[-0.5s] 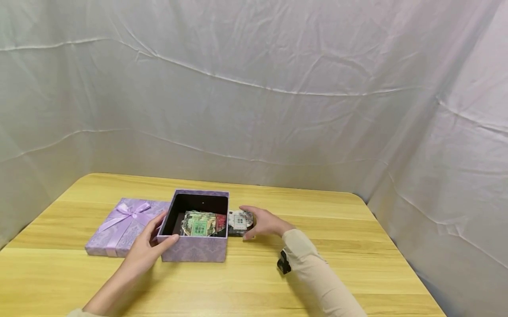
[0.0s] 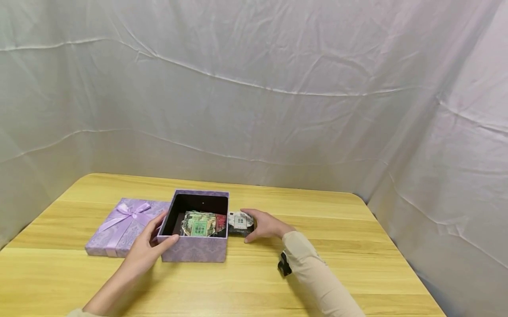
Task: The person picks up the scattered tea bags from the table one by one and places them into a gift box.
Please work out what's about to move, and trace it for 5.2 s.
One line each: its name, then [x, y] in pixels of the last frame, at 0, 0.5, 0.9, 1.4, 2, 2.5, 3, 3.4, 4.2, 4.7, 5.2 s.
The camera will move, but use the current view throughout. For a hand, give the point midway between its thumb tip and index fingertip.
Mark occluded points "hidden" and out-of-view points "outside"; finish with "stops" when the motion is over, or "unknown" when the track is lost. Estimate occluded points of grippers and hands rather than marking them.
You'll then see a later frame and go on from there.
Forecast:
black and white tea bag: [240, 224] [242, 223] [243, 223] [247, 222] [251, 220] [253, 219] [249, 216] [240, 212] [214, 207] [203, 208] [195, 210]
right hand: [244, 224] [244, 225] [246, 224] [250, 223] [254, 221] [256, 220] [252, 217] [245, 215] [218, 208] [207, 208] [198, 209]

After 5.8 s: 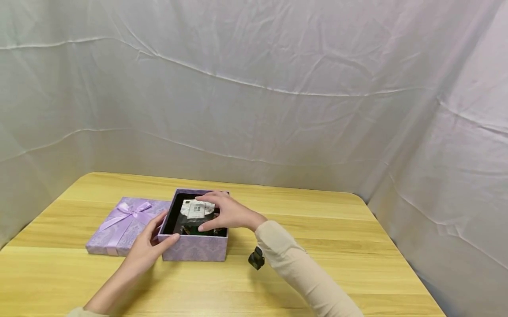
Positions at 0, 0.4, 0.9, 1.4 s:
black and white tea bag: [196, 215] [195, 217] [195, 227] [195, 227]

